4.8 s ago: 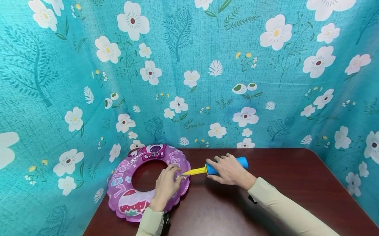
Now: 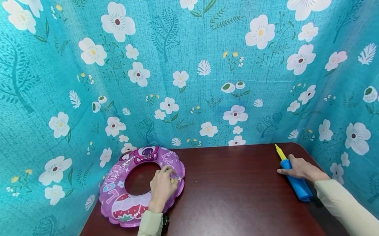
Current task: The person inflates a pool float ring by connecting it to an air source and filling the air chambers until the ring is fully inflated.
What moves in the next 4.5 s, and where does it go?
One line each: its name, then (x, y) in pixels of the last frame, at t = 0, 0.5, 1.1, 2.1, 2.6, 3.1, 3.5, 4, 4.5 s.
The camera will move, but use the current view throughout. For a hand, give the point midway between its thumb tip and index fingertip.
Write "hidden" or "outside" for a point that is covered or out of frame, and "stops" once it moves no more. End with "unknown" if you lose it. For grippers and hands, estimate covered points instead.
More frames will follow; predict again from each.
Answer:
right hand: (289, 165) (288, 162) (253, 153) (193, 171) (184, 175) stops

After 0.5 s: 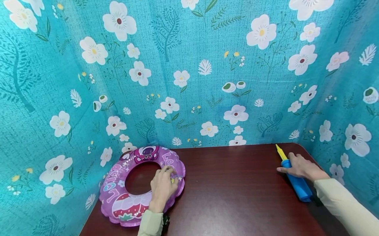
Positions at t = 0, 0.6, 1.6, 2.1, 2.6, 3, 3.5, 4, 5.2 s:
right hand: (289, 163) (253, 153) (194, 171) (185, 175) (183, 175) (184, 173) (182, 174) (183, 174) (184, 176)

